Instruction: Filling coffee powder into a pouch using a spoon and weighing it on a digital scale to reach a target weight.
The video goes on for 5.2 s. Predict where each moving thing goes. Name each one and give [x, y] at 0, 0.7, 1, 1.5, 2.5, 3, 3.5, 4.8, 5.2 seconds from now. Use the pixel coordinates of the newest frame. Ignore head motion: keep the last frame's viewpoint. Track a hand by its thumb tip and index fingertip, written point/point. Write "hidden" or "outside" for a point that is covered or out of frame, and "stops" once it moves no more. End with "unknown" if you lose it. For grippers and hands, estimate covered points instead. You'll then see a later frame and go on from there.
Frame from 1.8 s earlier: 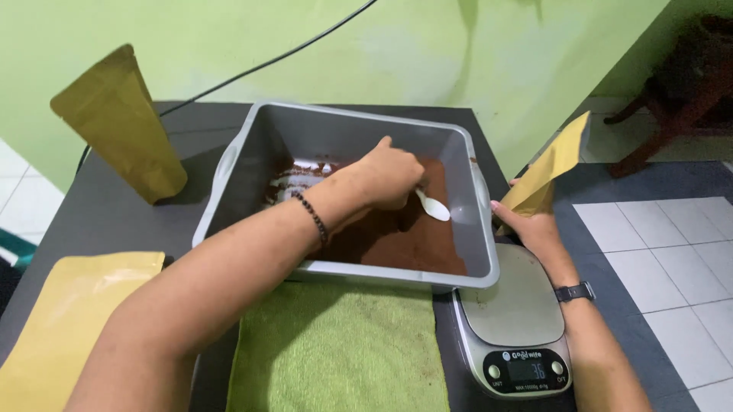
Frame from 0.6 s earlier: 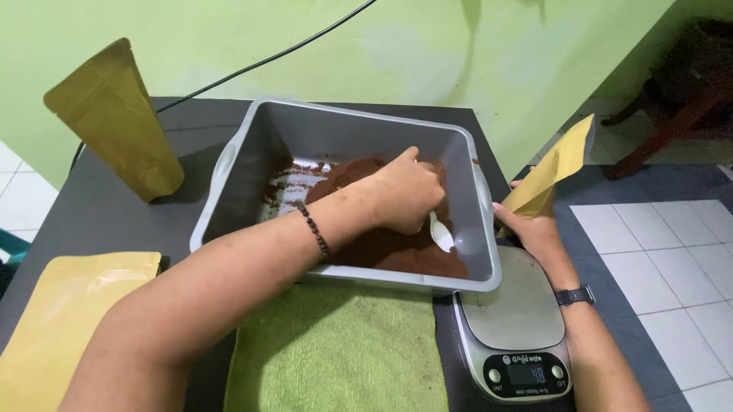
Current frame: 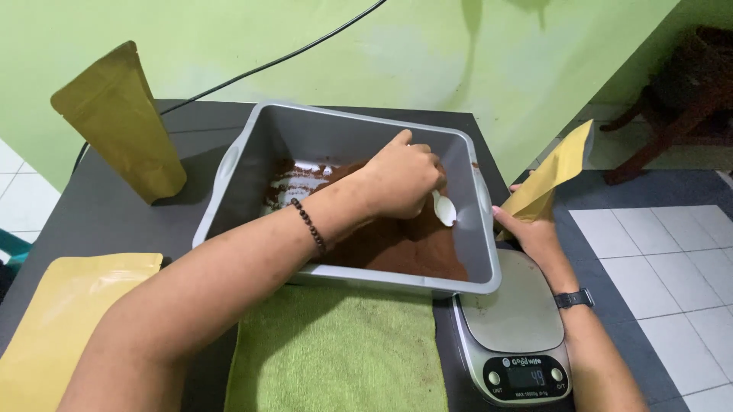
white plastic spoon: [440, 201] [436, 181] [428, 183] [430, 186] [435, 194] [433, 205] [439, 205] [436, 195] [429, 181]
left hand: [419, 190]/[426, 190] [410, 181]/[411, 179] [405, 180]/[405, 178] [408, 179]/[409, 179] [418, 185]/[418, 183] [413, 194]/[411, 192] [429, 190]/[425, 190] [419, 185]/[420, 182] [409, 173]/[413, 173]

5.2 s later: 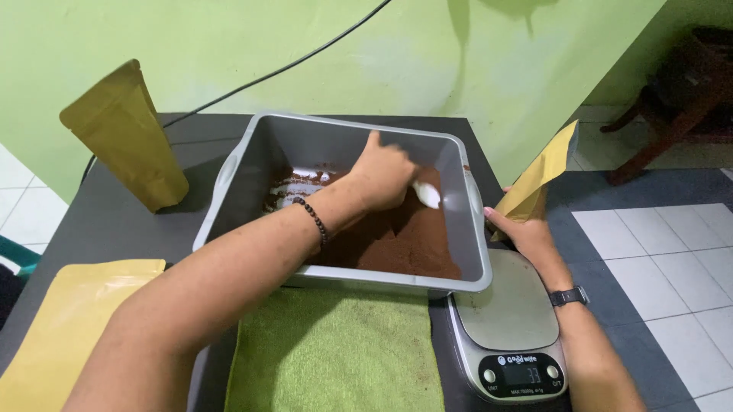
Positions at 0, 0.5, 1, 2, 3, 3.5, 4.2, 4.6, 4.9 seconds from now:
white plastic spoon: [420, 189] [421, 178] [416, 174] [383, 135] [348, 157] [360, 111] [393, 128] [371, 123] [390, 127]
yellow kraft stand-up pouch: [537, 176] [544, 173] [609, 218] [485, 117] [467, 142] [475, 153] [463, 162] [445, 169] [443, 156]
left hand: [400, 181]/[405, 182] [405, 170]/[406, 170] [402, 167]/[399, 166] [371, 128]/[363, 137] [313, 174]/[315, 185] [366, 152]/[362, 162] [391, 163]/[401, 164] [374, 163]/[380, 163] [406, 166]/[387, 160]
right hand: [485, 212]/[505, 192] [486, 211]/[510, 191] [519, 264]/[568, 206] [526, 86]/[491, 71] [513, 144]/[497, 95] [483, 195]/[503, 114] [470, 203]/[495, 127] [456, 202]/[486, 145] [457, 191]/[492, 142]

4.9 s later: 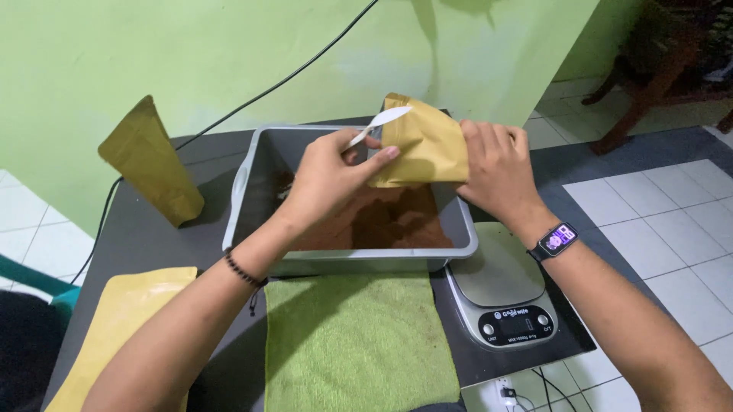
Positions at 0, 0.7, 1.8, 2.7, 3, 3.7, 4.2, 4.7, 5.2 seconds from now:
white plastic spoon: [374, 124] [374, 109] [400, 157] [389, 160] [384, 141] [429, 129] [383, 149] [382, 174] [381, 168]
yellow kraft stand-up pouch: [424, 144] [425, 139] [503, 148] [476, 161] [473, 159] [465, 158] [478, 152] stops
left hand: [391, 154]/[375, 152] [386, 145]/[386, 147] [374, 169]/[388, 157] [372, 157]/[381, 154] [370, 141]/[380, 130] [404, 130]/[415, 128] [377, 160]/[381, 147] [369, 170]/[369, 176] [367, 161]/[372, 168]
right hand: [440, 173]/[463, 127] [458, 167]/[465, 122] [488, 184]/[526, 139] [474, 204]/[498, 141] [483, 199]/[500, 140] [481, 199]/[492, 141] [489, 196]/[506, 138] [479, 192]/[506, 137] [492, 192]/[506, 139]

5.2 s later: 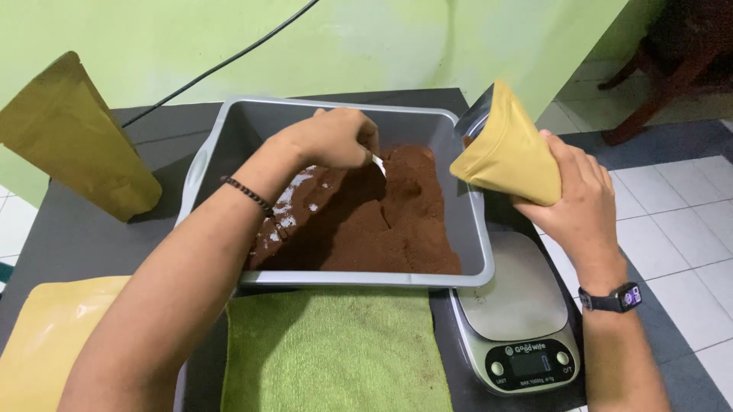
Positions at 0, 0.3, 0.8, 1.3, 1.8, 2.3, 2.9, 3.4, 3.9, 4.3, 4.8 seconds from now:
white plastic spoon: [380, 165] [375, 141] [398, 127] [429, 114] [387, 128] [392, 166] [374, 150] [398, 124] [415, 103] [380, 155] [392, 181]
yellow kraft stand-up pouch: [507, 150] [494, 153] [480, 156] [485, 155] [489, 149] [491, 149] [489, 155] [479, 156] [481, 156] stops
left hand: [363, 156]/[369, 164] [353, 131]/[364, 142] [380, 118]/[390, 128] [406, 112]/[413, 108] [368, 120]/[373, 126] [373, 161]/[375, 161] [356, 142]/[362, 151] [382, 114]/[385, 121] [387, 98]/[395, 101] [362, 144]/[367, 154] [382, 173]/[383, 180]
right hand: [517, 201]/[545, 136] [513, 203]/[543, 134] [510, 196]/[516, 147] [507, 199]/[521, 146] [510, 199]/[529, 143] [511, 200]/[531, 141] [511, 203]/[526, 146] [507, 203]/[519, 146] [505, 204]/[520, 146] stops

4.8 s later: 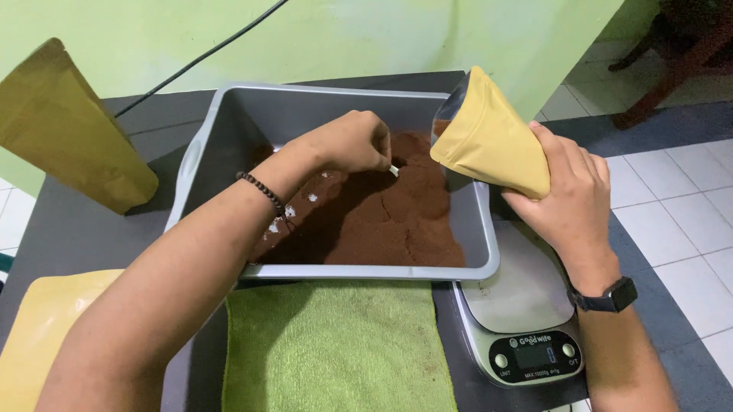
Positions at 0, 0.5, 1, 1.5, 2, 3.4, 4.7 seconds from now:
white plastic spoon: [393, 169] [374, 122] [443, 114] [427, 60] [406, 61] [394, 80] [378, 103]
yellow kraft stand-up pouch: [490, 140] [491, 146] [494, 145] [512, 138] [592, 121] [571, 220] [565, 221]
left hand: [382, 161]/[383, 168] [357, 109]/[356, 115] [422, 116]/[427, 115] [398, 62]/[400, 63] [380, 66]/[385, 67] [371, 80]/[375, 80] [355, 96]/[358, 97]
right hand: [513, 190]/[532, 128] [513, 196]/[529, 135] [511, 198]/[527, 132] [505, 196]/[536, 131] [518, 177]/[542, 130] [494, 292]/[533, 215] outside/[723, 303]

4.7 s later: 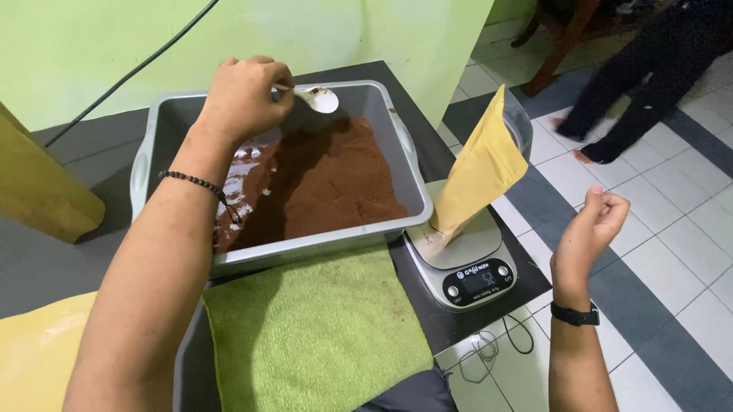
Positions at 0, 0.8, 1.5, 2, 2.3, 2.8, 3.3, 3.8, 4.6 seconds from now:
white plastic spoon: [307, 95] [311, 110] [319, 137] [322, 146] [307, 123] [308, 100] [329, 64] [308, 153] [306, 113]
yellow kraft stand-up pouch: [481, 169] [494, 142] [471, 86] [436, 122] [426, 122] [407, 113] [412, 109] [427, 114] [419, 123]
left hand: [285, 91]/[287, 92] [298, 109]/[294, 104] [309, 137]/[314, 137] [314, 142]/[315, 145] [290, 113]/[292, 119] [290, 93]/[293, 98] [307, 71]/[313, 62] [312, 156]/[286, 150] [289, 104]/[292, 111]
right hand: [601, 192]/[595, 205] [451, 189]/[461, 147] [436, 127]/[468, 89] [441, 157]/[455, 104] [450, 165]/[447, 96] [441, 151]/[423, 93] [430, 153]/[425, 90] [442, 156]/[440, 94] [443, 166]/[436, 105]

